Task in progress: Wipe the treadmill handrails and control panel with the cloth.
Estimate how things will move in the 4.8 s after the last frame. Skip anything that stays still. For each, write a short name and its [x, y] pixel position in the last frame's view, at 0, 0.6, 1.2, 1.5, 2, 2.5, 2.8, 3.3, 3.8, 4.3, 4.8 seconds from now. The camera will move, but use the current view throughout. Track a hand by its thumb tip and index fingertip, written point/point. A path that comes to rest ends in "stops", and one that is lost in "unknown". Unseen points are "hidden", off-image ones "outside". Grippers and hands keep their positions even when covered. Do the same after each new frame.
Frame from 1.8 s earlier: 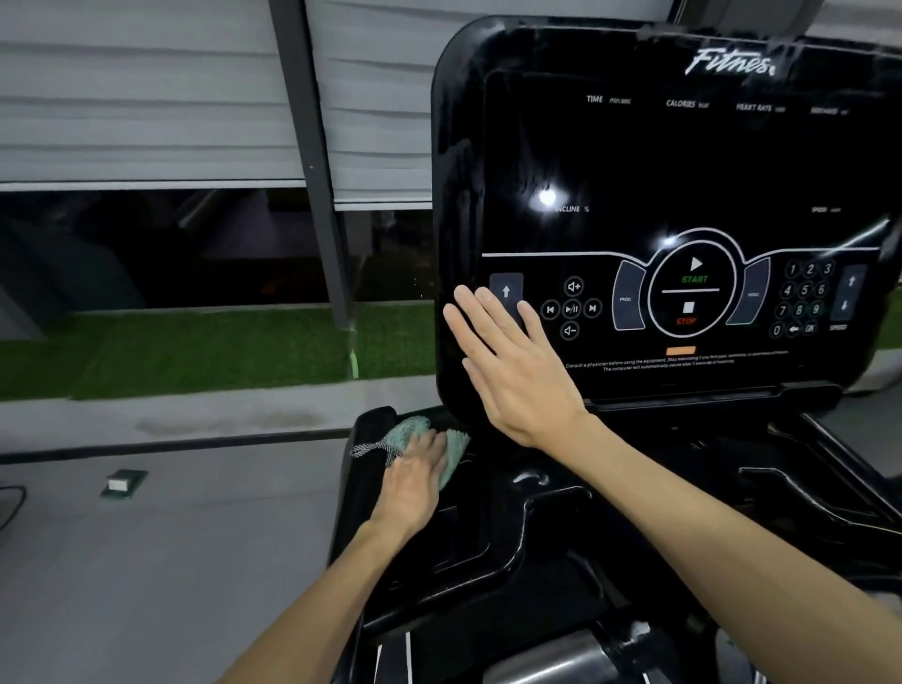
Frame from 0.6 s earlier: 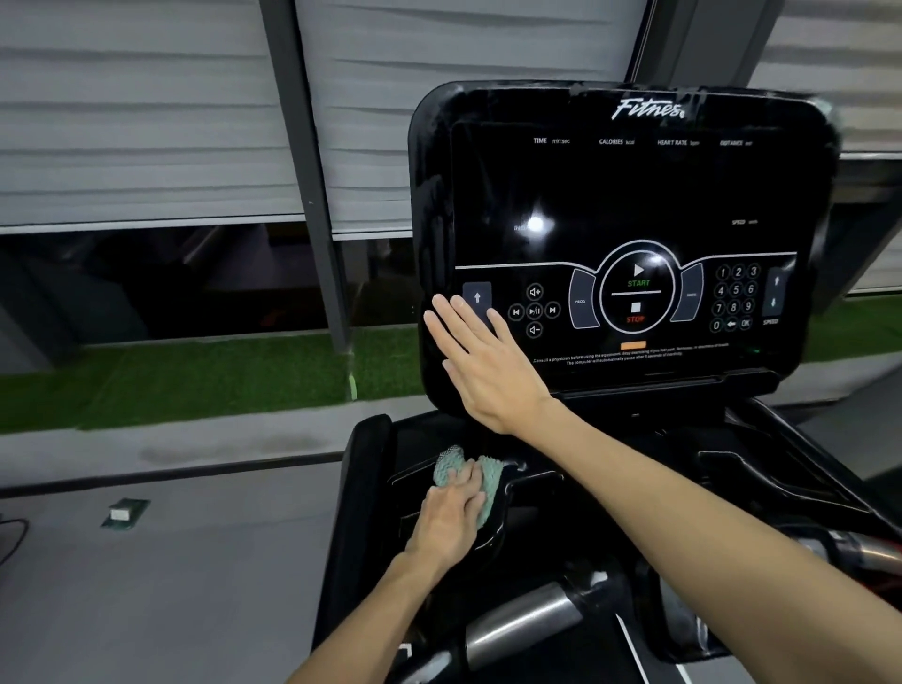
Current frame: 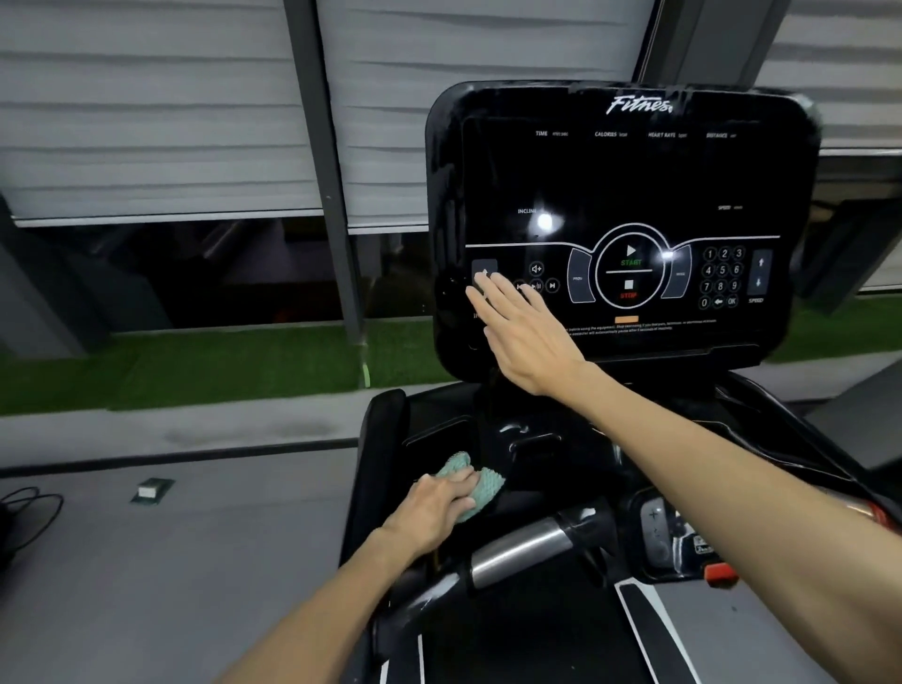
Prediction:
green cleaning cloth: [472, 485] [480, 477] [481, 484] [454, 497] [478, 432] [531, 408] [553, 412] [485, 441] [535, 426] [523, 434] [542, 431]
left hand: [470, 495]/[479, 467] [490, 486]/[484, 459] [477, 487]/[467, 488] [455, 510]/[457, 471] [478, 437]/[482, 415] [540, 393]/[531, 376] [506, 343]/[517, 330] [506, 320]/[518, 290] [505, 326]/[519, 295] stops
right hand: [491, 330]/[476, 289] [530, 342]/[515, 298] [542, 351]/[525, 309] [537, 358]/[520, 317] [535, 365]/[515, 361] [529, 388]/[517, 381] [549, 416]/[545, 388] [502, 448]/[471, 430] [550, 428]/[531, 423] [533, 436]/[512, 429] [546, 433]/[526, 417]

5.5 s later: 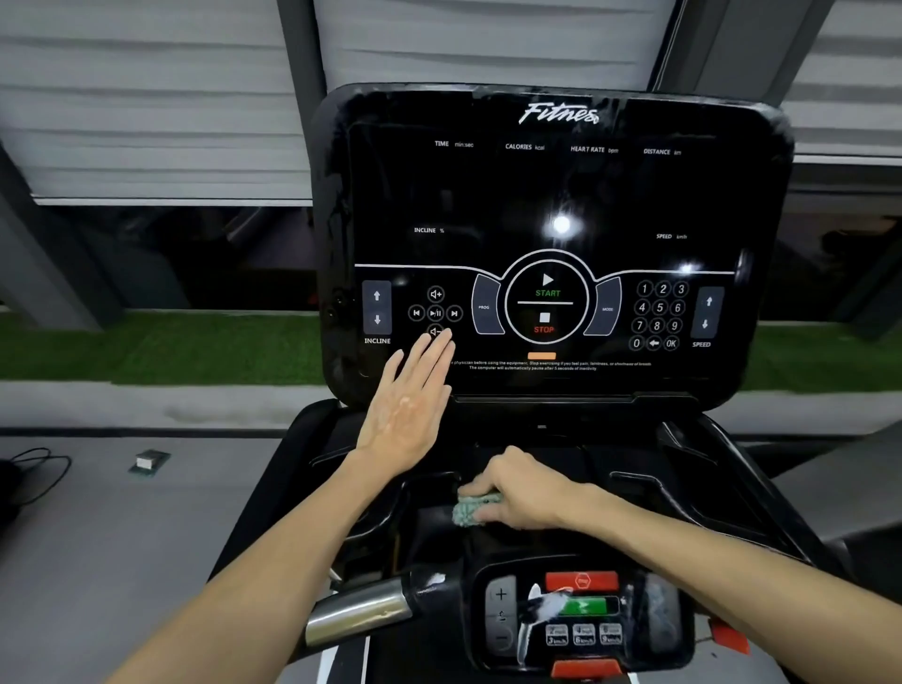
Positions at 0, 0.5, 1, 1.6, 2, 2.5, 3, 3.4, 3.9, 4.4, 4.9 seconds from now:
green cleaning cloth: [475, 508] [484, 459] [488, 467] [513, 474] [551, 512] [551, 478] [573, 510] [629, 468] [608, 467] [613, 469] [647, 470]
left hand: [441, 384]/[442, 341] [442, 385]/[442, 341] [440, 385]/[442, 340] [441, 385]/[442, 340] [442, 385]/[442, 341] [447, 384]/[446, 343] [516, 390]/[526, 345] [577, 386]/[587, 342] [581, 398]/[601, 350] [611, 380]/[622, 335] [629, 370]/[627, 323]
right hand: [473, 512]/[457, 487] [486, 463]/[493, 449] [494, 468]/[494, 443] [526, 469]/[500, 449] [556, 508]/[552, 499] [562, 473]/[563, 468] [577, 516]/[573, 509] [655, 471]/[625, 463] [606, 470]/[586, 441] [621, 467]/[594, 444] [659, 473]/[632, 449]

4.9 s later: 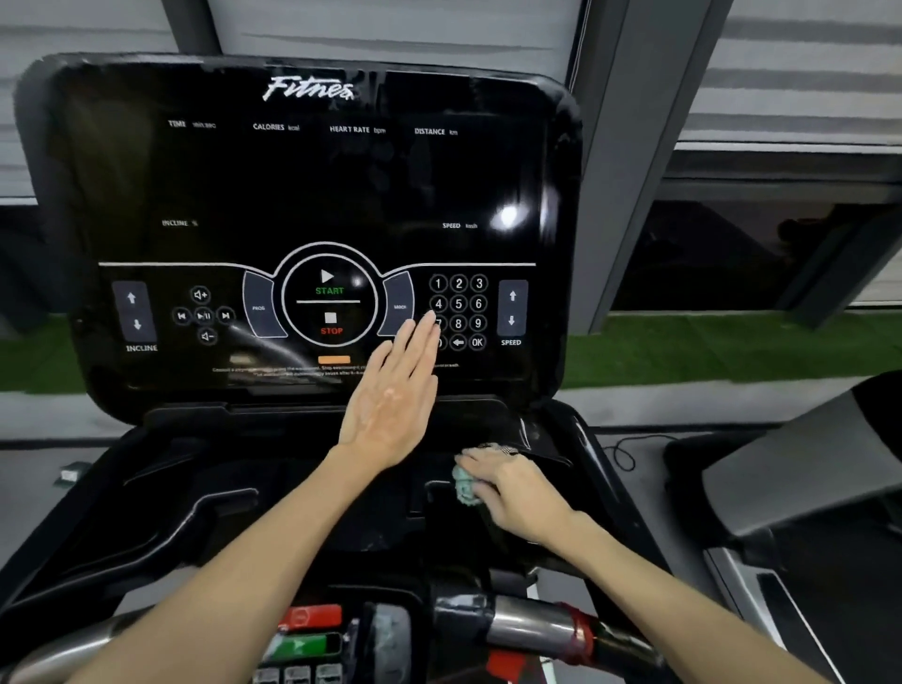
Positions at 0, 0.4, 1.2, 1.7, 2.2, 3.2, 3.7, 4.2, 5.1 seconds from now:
green cleaning cloth: [469, 478] [507, 524] [539, 540] [564, 547] [613, 559] [542, 478] [512, 446] [525, 431] [538, 461]
left hand: [429, 373]/[425, 322] [437, 377]/[439, 327] [454, 382]/[456, 333] [481, 388]/[482, 339] stops
right hand: [479, 481]/[460, 455] [512, 524]/[482, 497] [546, 546]/[515, 513] [573, 543]/[540, 509] [628, 566]/[590, 531] [510, 408]/[503, 417] [518, 445]/[502, 428] [533, 428]/[522, 420] [561, 506]/[540, 462]

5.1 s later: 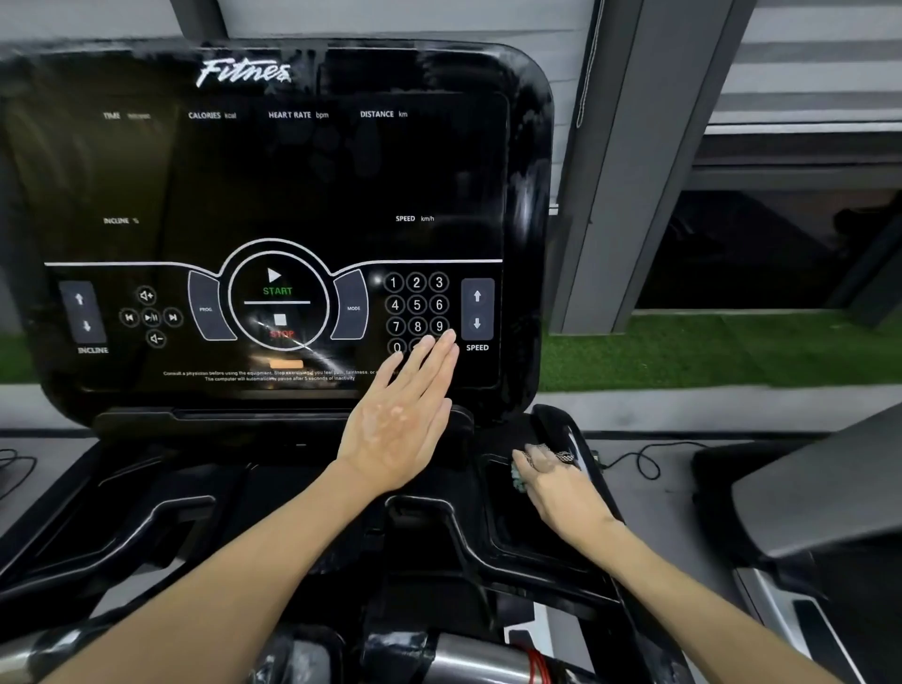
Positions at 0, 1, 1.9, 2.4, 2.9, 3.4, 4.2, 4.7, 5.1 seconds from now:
green cleaning cloth: [523, 474] hidden [564, 435] [572, 457] [564, 438] [590, 497] [566, 457] [528, 426] [513, 433]
left hand: [443, 396]/[445, 342] [445, 395]/[447, 340] [444, 396]/[446, 342] [442, 396]/[444, 344] [498, 369]/[495, 311] stops
right hand: [546, 524]/[526, 475] [507, 424]/[504, 421] [572, 436]/[566, 420] [582, 458]/[572, 435] [578, 438]/[567, 422] [603, 499]/[587, 466] [565, 445]/[563, 434] [529, 432]/[520, 415] [525, 428]/[515, 415]

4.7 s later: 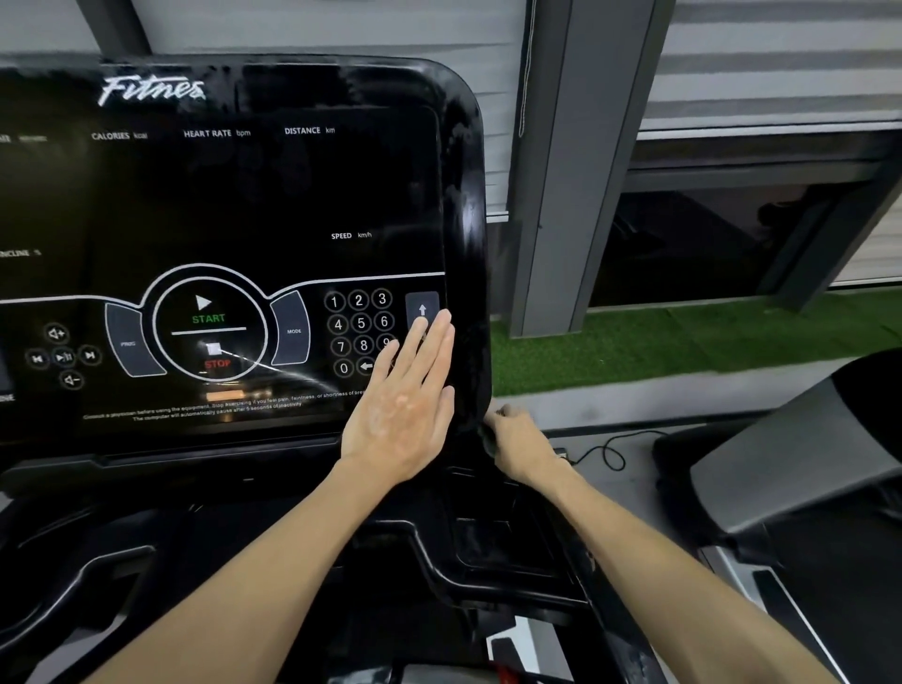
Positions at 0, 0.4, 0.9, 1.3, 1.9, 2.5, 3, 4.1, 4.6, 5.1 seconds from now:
green cleaning cloth: [489, 434] [474, 443] [491, 446] [446, 461] [515, 436] [562, 496] [597, 581] [528, 555] [498, 558] [464, 560]
right hand: [490, 440]/[480, 424] [485, 437]/[475, 425] [510, 470]/[483, 451] [461, 474]/[440, 449] [544, 452]/[515, 423] [594, 518]/[551, 487] [634, 606]/[580, 568] [569, 571]/[521, 542] [526, 576]/[482, 547] [485, 574]/[445, 539]

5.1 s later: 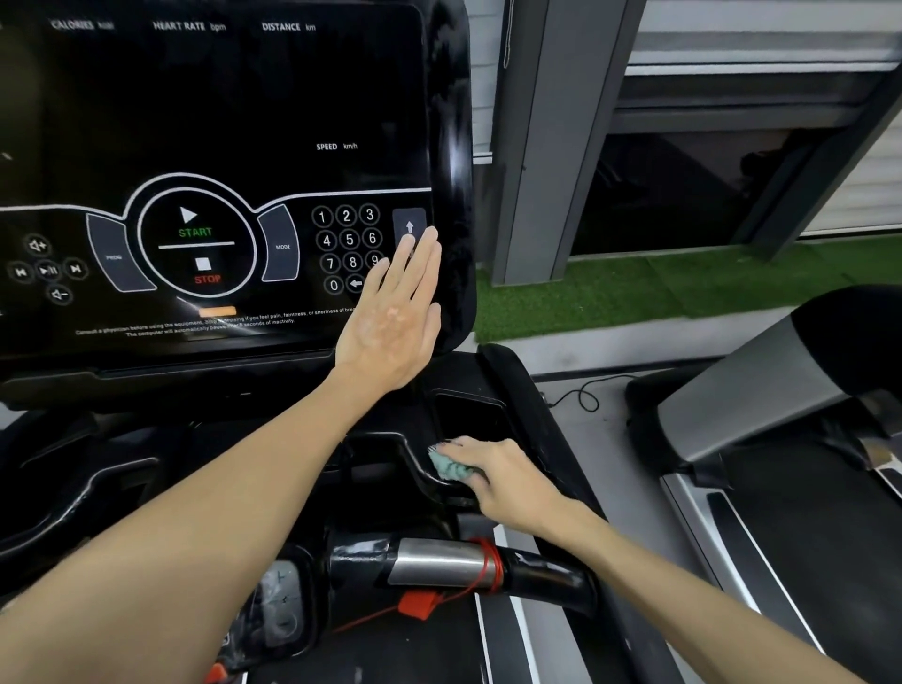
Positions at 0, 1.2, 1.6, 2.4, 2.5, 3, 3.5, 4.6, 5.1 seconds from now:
green cleaning cloth: [451, 463] [476, 371] [529, 385] [466, 362] [471, 363] [478, 390] [493, 396] [525, 474] [535, 438]
right hand: [470, 474]/[433, 446] [497, 381]/[480, 374] [550, 395]/[521, 376] [481, 369]/[458, 362] [490, 375]/[457, 365] [507, 393]/[461, 383] [526, 398]/[473, 391] [568, 494]/[511, 477] [579, 467]/[526, 449]

